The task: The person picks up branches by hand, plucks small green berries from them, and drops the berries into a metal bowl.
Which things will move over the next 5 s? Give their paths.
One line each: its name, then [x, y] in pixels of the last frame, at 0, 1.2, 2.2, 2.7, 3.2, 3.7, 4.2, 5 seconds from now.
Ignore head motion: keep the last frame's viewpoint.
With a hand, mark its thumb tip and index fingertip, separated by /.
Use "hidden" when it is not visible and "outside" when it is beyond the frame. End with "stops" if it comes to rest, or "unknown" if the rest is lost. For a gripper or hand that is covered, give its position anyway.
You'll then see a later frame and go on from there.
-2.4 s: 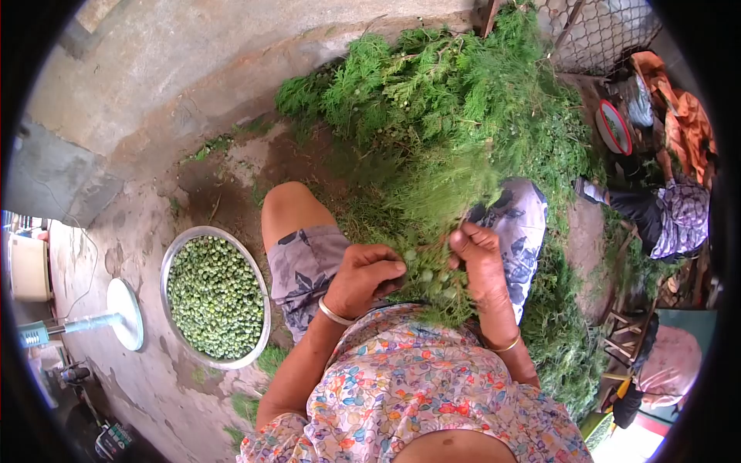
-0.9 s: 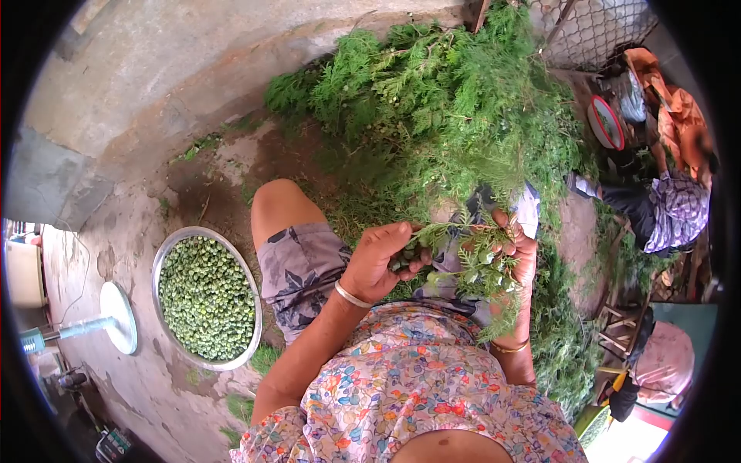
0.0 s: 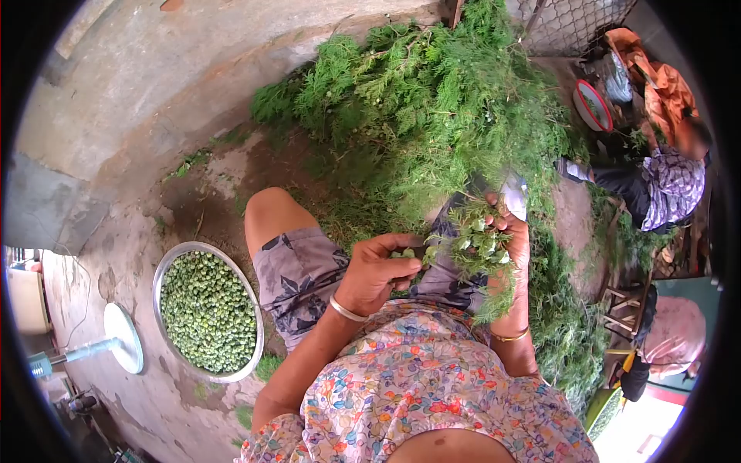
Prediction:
green cypress branch: [480, 231] [456, 229] [461, 223] [438, 217] [434, 226] [424, 227] [422, 228] [427, 238]
handful of green berries: [405, 256] hidden [293, 280] hidden hidden hidden hidden hidden
left hand: [416, 260]/[419, 241] [424, 269]/[420, 262] [293, 270]/[297, 258] [184, 289]/[167, 276] [397, 267]/[397, 257] [411, 261]/[411, 249] [409, 284]/[417, 269] [391, 257]/[398, 265]
right hand: [506, 195]/[492, 197] [471, 205]/[465, 210] [486, 184]/[469, 189] [467, 189]/[445, 204] [456, 204]/[435, 219] [431, 222]/[419, 235] [421, 235]/[424, 252] [446, 223]/[433, 236]

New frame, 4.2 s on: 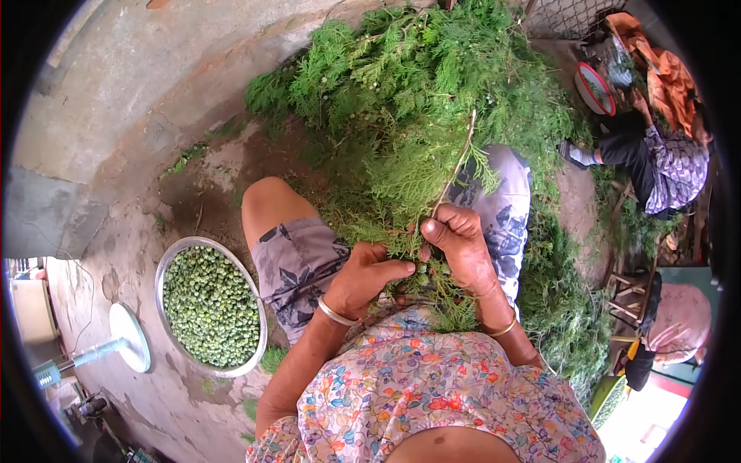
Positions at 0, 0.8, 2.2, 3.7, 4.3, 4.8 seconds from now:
green cypress branch: [423, 214] [429, 224] [425, 211] [423, 225] [411, 224] [412, 229]
left hand: [410, 273]/[418, 257] [391, 245]/[398, 254] [379, 236]/[399, 230] [401, 255]/[395, 253] [404, 256]/[397, 240] [391, 273]/[396, 267]
right hand: [422, 222]/[426, 239] [448, 208]/[435, 223] [408, 241]/[405, 233] [446, 202]/[431, 210] [418, 219]/[406, 225] [436, 200]/[421, 214]

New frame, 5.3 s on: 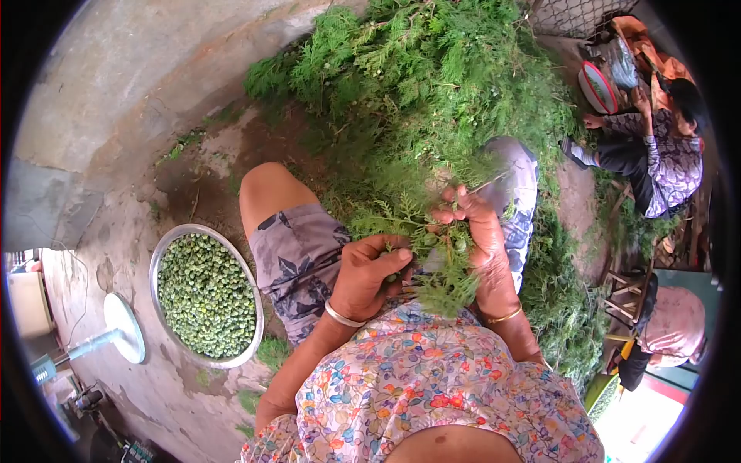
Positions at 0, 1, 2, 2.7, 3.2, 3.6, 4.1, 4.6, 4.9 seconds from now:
green cypress branch: [431, 226] [420, 232] [415, 204] [407, 210] [416, 207] [418, 210] [426, 206] [387, 230] [397, 222]
handful of green berries: hidden hidden [362, 244] [373, 249] [357, 254] [357, 243] [356, 228] [361, 230] [364, 231]
left hand: [406, 248]/[409, 245] [412, 267]/[424, 243] [326, 207]/[376, 213] [354, 213]/[379, 221] [356, 230]/[363, 227] [393, 248]/[394, 243] [338, 210]/[357, 208] [344, 211]/[363, 201] [345, 212]/[360, 202]
right hand: [465, 182]/[446, 197] [447, 196]/[421, 217] [389, 232]/[393, 221] [390, 238]/[393, 224] [400, 226]/[400, 222] [395, 232]/[396, 228] [399, 229]/[405, 220] [378, 250]/[378, 237] [380, 233]/[383, 223]

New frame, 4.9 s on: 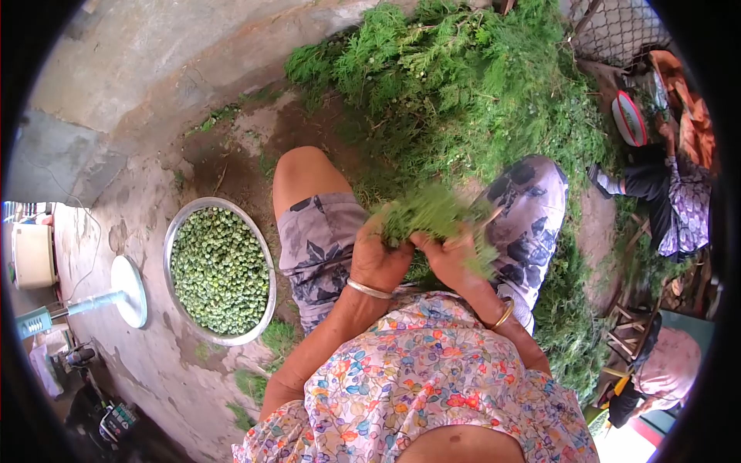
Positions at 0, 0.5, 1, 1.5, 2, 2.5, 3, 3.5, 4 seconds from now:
green cypress branch: [431, 222] [456, 210] [439, 209] [422, 218] [444, 219] [458, 220] [445, 223] stops
handful of green berries: [399, 227] [404, 229] [399, 230] [201, 263] hidden hidden hidden hidden hidden
left hand: [382, 206]/[397, 198] [414, 236]/[411, 215] [412, 240]/[410, 222] [193, 253]/[194, 245] [275, 241]/[277, 230] [450, 255]/[441, 260] [445, 265]/[449, 254] [437, 250]/[437, 241] [436, 247]/[441, 239]
right hand: [414, 231]/[417, 222] [430, 222]/[431, 216] [434, 217]/[438, 218] [441, 207]/[445, 214] [474, 188]/[469, 192] [480, 192]/[464, 201] [487, 191]/[462, 199] [471, 201]/[462, 215] [475, 193]/[463, 220]

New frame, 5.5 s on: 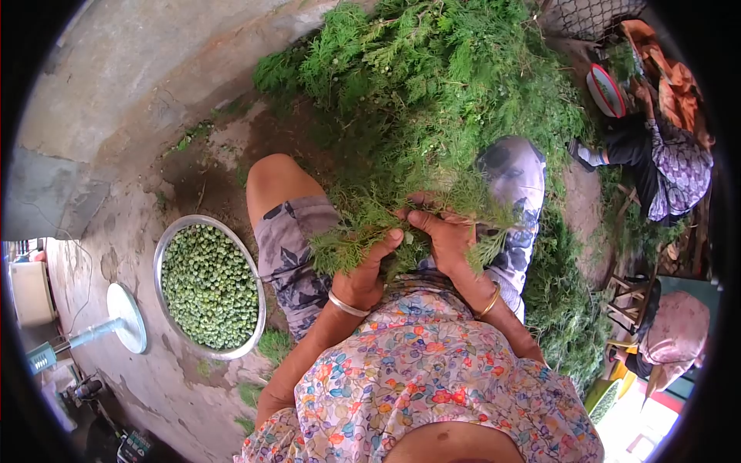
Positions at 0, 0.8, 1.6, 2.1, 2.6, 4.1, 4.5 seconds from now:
green cypress branch: [399, 218] [423, 205] [421, 209] [427, 197] [462, 182] hidden hidden
left hand: [391, 229]/[393, 222] [412, 238]/[408, 219] [194, 273]/[183, 268] [385, 240]/[381, 215] [422, 196]/[421, 197] [413, 197]/[411, 189] [407, 160]/[404, 157]
right hand: [411, 216]/[415, 198] [424, 207]/[430, 190] [433, 206]/[426, 187] [417, 222]/[413, 208] [479, 200]/[482, 217] [470, 82]/[471, 75] [465, 89]/[468, 85]

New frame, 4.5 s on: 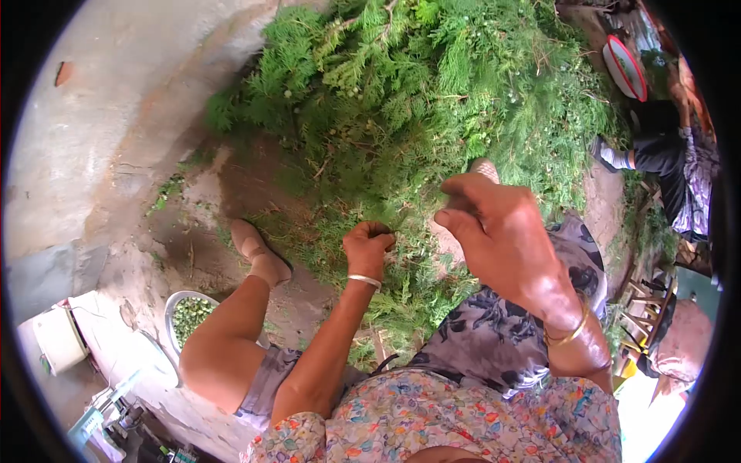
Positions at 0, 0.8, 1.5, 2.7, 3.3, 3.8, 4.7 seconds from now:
small green cypress sprig: [399, 222] [372, 205] [360, 212] [396, 156] [377, 178] [378, 187] [416, 154]
handful of green berries: hidden hidden hidden [302, 253] hidden hidden [326, 236]
left hand: [390, 235]/[386, 231] [325, 230]/[329, 206] [350, 240]/[345, 235] [292, 228]/[319, 222] [369, 226]/[354, 213] [350, 227]/[343, 251] [332, 239]/[343, 216]
right hand: [455, 213]/[462, 200] [390, 164]/[404, 183] [379, 172]/[390, 190] [454, 93]/[452, 98] [428, 112]/[434, 129] [431, 113]/[442, 135] [477, 76]/[481, 91]

